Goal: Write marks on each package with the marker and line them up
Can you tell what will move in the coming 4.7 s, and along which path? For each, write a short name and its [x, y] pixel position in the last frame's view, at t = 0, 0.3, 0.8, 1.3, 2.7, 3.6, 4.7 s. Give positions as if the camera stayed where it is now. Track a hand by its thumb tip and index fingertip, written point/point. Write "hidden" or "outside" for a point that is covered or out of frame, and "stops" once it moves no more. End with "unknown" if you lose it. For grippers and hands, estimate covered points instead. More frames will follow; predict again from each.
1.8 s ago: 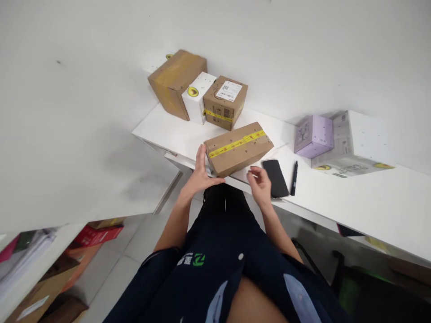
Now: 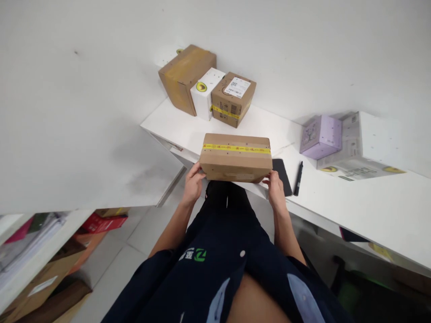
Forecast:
long brown cardboard box with yellow tape: [236, 157] [237, 158] [239, 156] [237, 166] [225, 164] [239, 152] [246, 147]
black marker: [298, 179] [298, 179] [298, 179] [298, 179] [298, 179] [298, 179] [292, 158]
left hand: [204, 175]/[205, 163] [197, 166]/[201, 165] [204, 163]/[205, 163] [201, 167]/[198, 154] [181, 159]/[192, 153] [210, 163]/[209, 151] [232, 162]/[229, 155]
right hand: [274, 172]/[263, 169] [277, 171]/[261, 169] [273, 171]/[264, 166] [279, 171]/[261, 165] [260, 177]/[259, 162] [298, 174]/[306, 168] [287, 152]/[277, 149]

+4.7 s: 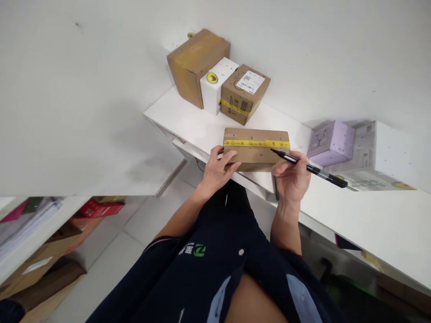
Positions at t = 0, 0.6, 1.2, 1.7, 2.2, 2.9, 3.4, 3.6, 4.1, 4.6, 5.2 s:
black marker: [309, 168] [268, 158] [262, 155] [267, 155] [312, 186] [304, 184] stops
black smartphone: [277, 188] [277, 188] [277, 188] [277, 188] [277, 188] [284, 179] [306, 187] [299, 214] [239, 205] [246, 203] [246, 197]
left hand: [239, 163]/[235, 154] [230, 154]/[229, 152] [231, 155]/[227, 153] [231, 155]/[228, 153] [231, 150]/[229, 149] [222, 166]/[219, 157] [255, 196]/[261, 187] [258, 197]/[267, 179] [227, 185]/[237, 177] [230, 182]/[240, 177] [227, 180]/[236, 173]
right hand: [301, 159]/[289, 154] [247, 149]/[247, 151] [243, 149]/[243, 154] [248, 149]/[247, 154] [314, 179]/[314, 170] [272, 183]/[288, 169] [299, 181]/[315, 173] [275, 192]/[294, 174] [258, 189]/[258, 183] [258, 188]/[260, 183] [252, 190]/[256, 181]

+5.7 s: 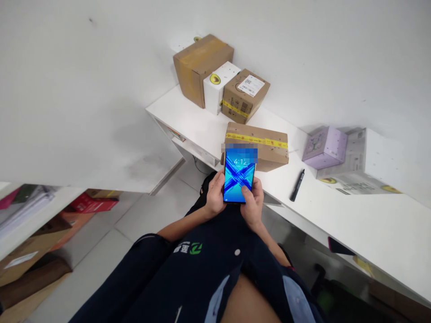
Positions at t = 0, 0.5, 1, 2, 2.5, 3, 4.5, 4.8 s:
long brown cardboard box with yellow tape: [257, 144] [257, 144] [257, 144] [257, 144] [258, 147] [267, 120] [274, 110] [274, 110]
black smartphone: [240, 174] [239, 174] [238, 172] [322, 191] [317, 198] [317, 197] [316, 201] [316, 201]
small purple box: [325, 148] [325, 148] [325, 148] [325, 148] [325, 148] [325, 148] [289, 150] [267, 158]
left hand: [223, 173]/[229, 169] [223, 173]/[231, 169] [223, 171]/[229, 168] [228, 168]/[215, 129] [236, 161]/[233, 122] [257, 144]/[245, 119] [248, 175]/[252, 165] [251, 183]/[245, 157]
right hand: [243, 186]/[245, 181] [245, 185]/[253, 176] [242, 185]/[251, 174] [299, 197]/[325, 198] [301, 202]/[323, 203] [307, 201]/[319, 203] [274, 160]/[294, 155] [263, 178]/[269, 168]

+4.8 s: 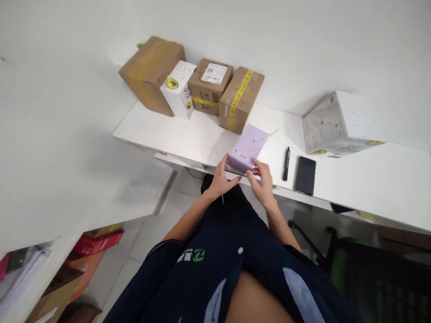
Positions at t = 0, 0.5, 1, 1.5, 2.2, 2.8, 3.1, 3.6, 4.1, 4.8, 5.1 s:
black marker: [286, 164] [286, 164] [286, 164] [286, 164] [286, 164] [286, 164] [286, 164] [286, 164] [276, 161] [247, 152] [246, 155]
small purple box: [248, 149] [243, 149] [235, 152] [233, 156] [230, 157] [232, 156] [232, 156] [233, 157] [233, 155] stops
left hand: [241, 177]/[227, 154] [241, 170]/[219, 145] [225, 168]/[211, 142] [214, 157]/[216, 150] [216, 168]/[210, 150] [220, 168]/[218, 159] [222, 168]/[218, 159] [225, 170]/[220, 159] [227, 168]/[226, 162] stops
right hand: [249, 169]/[253, 158] [265, 143]/[258, 145] [250, 164]/[250, 160] [253, 163]/[250, 162] [250, 168]/[252, 152] [244, 168]/[245, 158] [241, 167]/[244, 159] [274, 160]/[278, 153] unknown

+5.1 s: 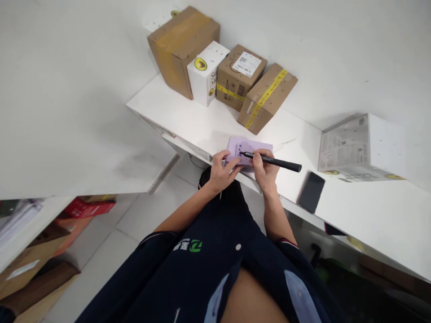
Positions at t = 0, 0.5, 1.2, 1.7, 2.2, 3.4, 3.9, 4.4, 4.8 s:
black smartphone: [311, 192] [311, 192] [311, 192] [313, 188] [314, 190] [248, 179] [246, 178] stops
small purple box: [249, 153] [249, 152] [251, 152] [251, 152] [266, 155] stops
left hand: [239, 165]/[238, 159] [239, 165]/[238, 159] [241, 162]/[239, 156] [240, 162]/[240, 156] [236, 174]/[240, 170] [231, 174]/[242, 175] [230, 171]/[241, 173] unknown
right hand: [254, 154]/[252, 155] [252, 153]/[250, 155] [279, 169]/[274, 158] [291, 183]/[315, 179] [306, 189]/[328, 189] [255, 182]/[259, 175] [254, 181]/[258, 174] stops

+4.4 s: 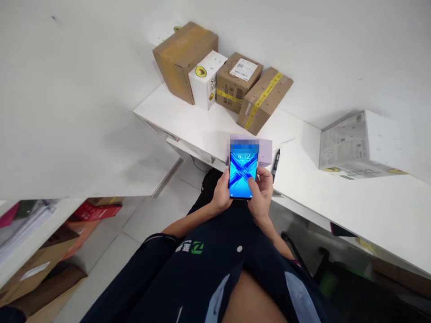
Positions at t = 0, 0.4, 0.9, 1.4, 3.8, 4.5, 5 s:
black smartphone: [243, 170] [243, 170] [248, 166] hidden [298, 183] stops
large white printed box: [361, 144] [361, 144] [361, 144] [361, 144] [371, 140] [244, 146] [247, 141]
right hand: [250, 177]/[256, 171] [250, 177]/[256, 170] [239, 187]/[259, 163] unknown

